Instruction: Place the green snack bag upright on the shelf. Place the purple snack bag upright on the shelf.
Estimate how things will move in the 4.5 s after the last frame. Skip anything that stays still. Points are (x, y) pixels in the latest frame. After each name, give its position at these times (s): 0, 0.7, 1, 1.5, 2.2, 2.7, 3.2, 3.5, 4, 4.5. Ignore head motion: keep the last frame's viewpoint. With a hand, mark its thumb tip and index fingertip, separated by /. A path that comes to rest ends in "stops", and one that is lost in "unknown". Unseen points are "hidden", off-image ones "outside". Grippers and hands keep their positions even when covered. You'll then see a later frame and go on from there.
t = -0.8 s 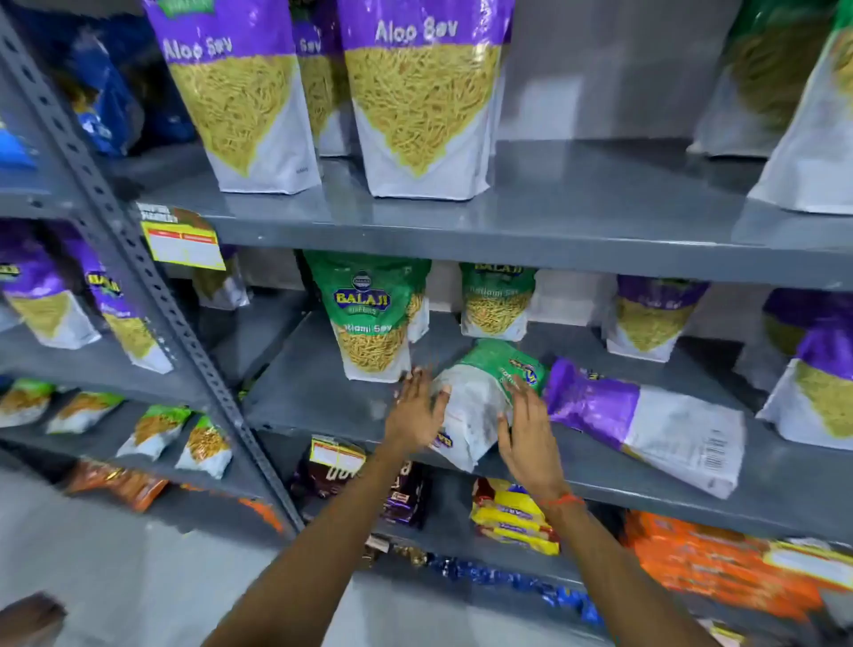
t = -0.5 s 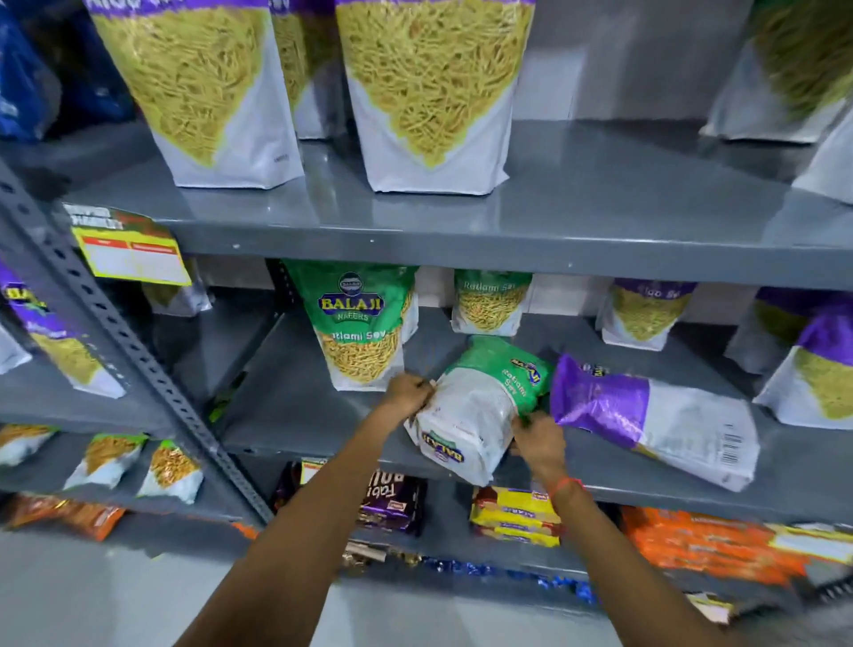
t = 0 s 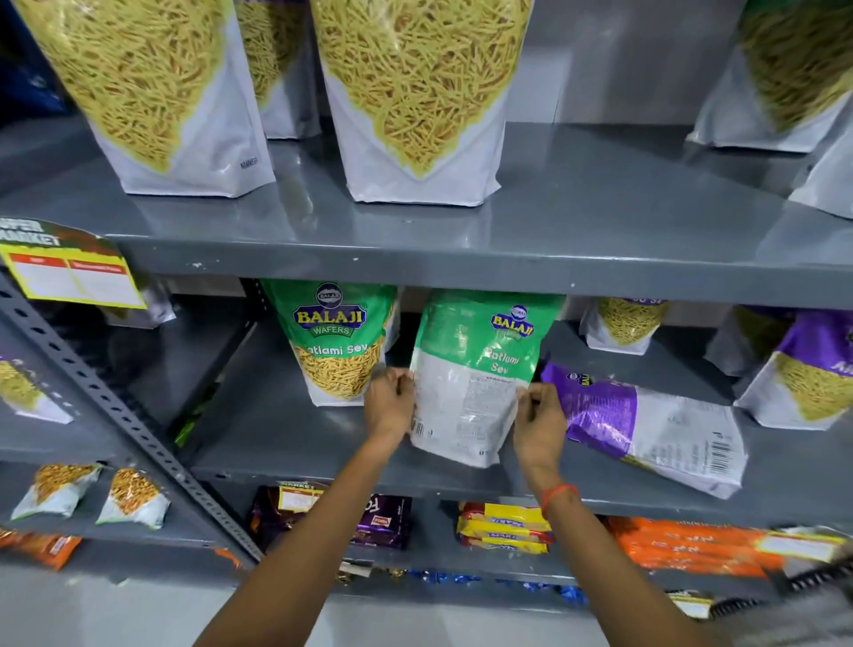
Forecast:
green Balaji Ratlami Sev bag: (476, 374) (490, 358) (483, 365) (478, 355) (478, 347) stops
purple Balaji Aloo Sev bag: (646, 427) (646, 427) (646, 427) (646, 427) (636, 428) (641, 422) (668, 363) (689, 368) (685, 368) (669, 366)
left hand: (405, 379)/(409, 381) (505, 415)/(457, 385) (495, 410)/(452, 375) (449, 381)/(448, 368) (633, 433)/(569, 436) (627, 447)/(635, 452) (633, 365)/(648, 369) (709, 420)/(668, 399) (707, 400)/(645, 377) (648, 382)/(633, 369)
right hand: (526, 393)/(524, 400) (541, 400)/(530, 391) (542, 402)/(523, 394) (498, 405)/(512, 369) (637, 391)/(643, 390) (680, 392)/(693, 406) (726, 370)/(708, 371) (727, 425)/(721, 412) (706, 435)/(704, 419) (674, 417)/(697, 385)

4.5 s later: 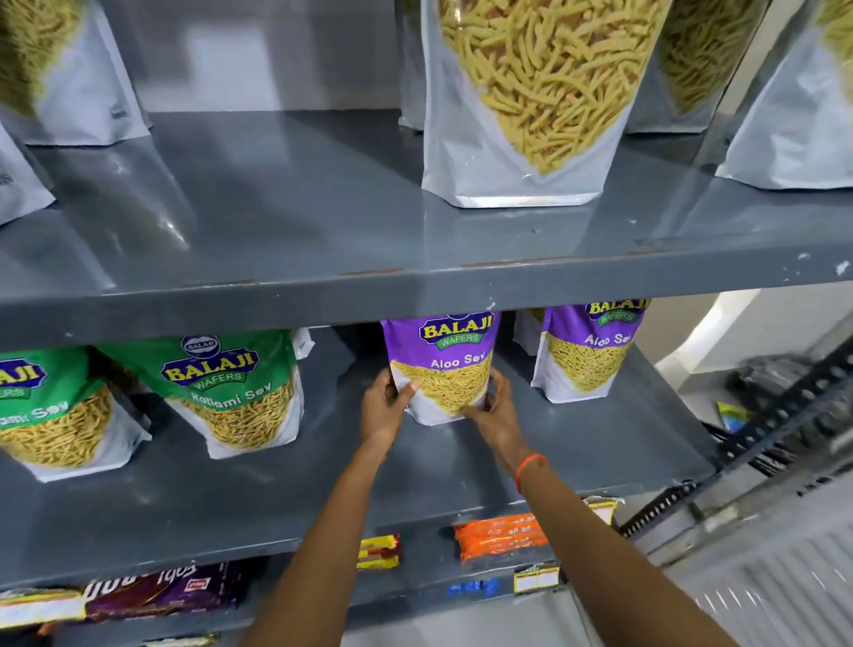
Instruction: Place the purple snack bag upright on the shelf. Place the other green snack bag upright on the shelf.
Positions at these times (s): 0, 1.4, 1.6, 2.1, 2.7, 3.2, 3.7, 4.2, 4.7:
green Balaji Ratlami Sev bag: (227, 390) (227, 390) (227, 390) (227, 390) (227, 390) (227, 390) (227, 390) (233, 374) (242, 428)
purple Balaji Aloo Sev bag: (443, 363) (452, 347) (452, 347) (452, 347) (443, 354) (480, 402) (488, 409) stops
purple Balaji Aloo Sev bag: (589, 344) (622, 355) (642, 375) (664, 385) stops
left hand: (420, 384)/(412, 371) (620, 434)/(589, 412) (632, 455)/(608, 429) (613, 430)/(546, 385) (435, 408)/(416, 384) (468, 482)/(440, 455) (404, 455)/(351, 411) (234, 443)/(208, 415) (215, 517)/(207, 489)
right hand: (456, 415)/(481, 375) (655, 448)/(661, 399) (678, 472)/(681, 422) (643, 467)/(675, 422) (477, 403)/(488, 364) (515, 481)/(515, 423) (494, 480)/(498, 431) (266, 426)/(296, 384) (282, 504)/(288, 461)

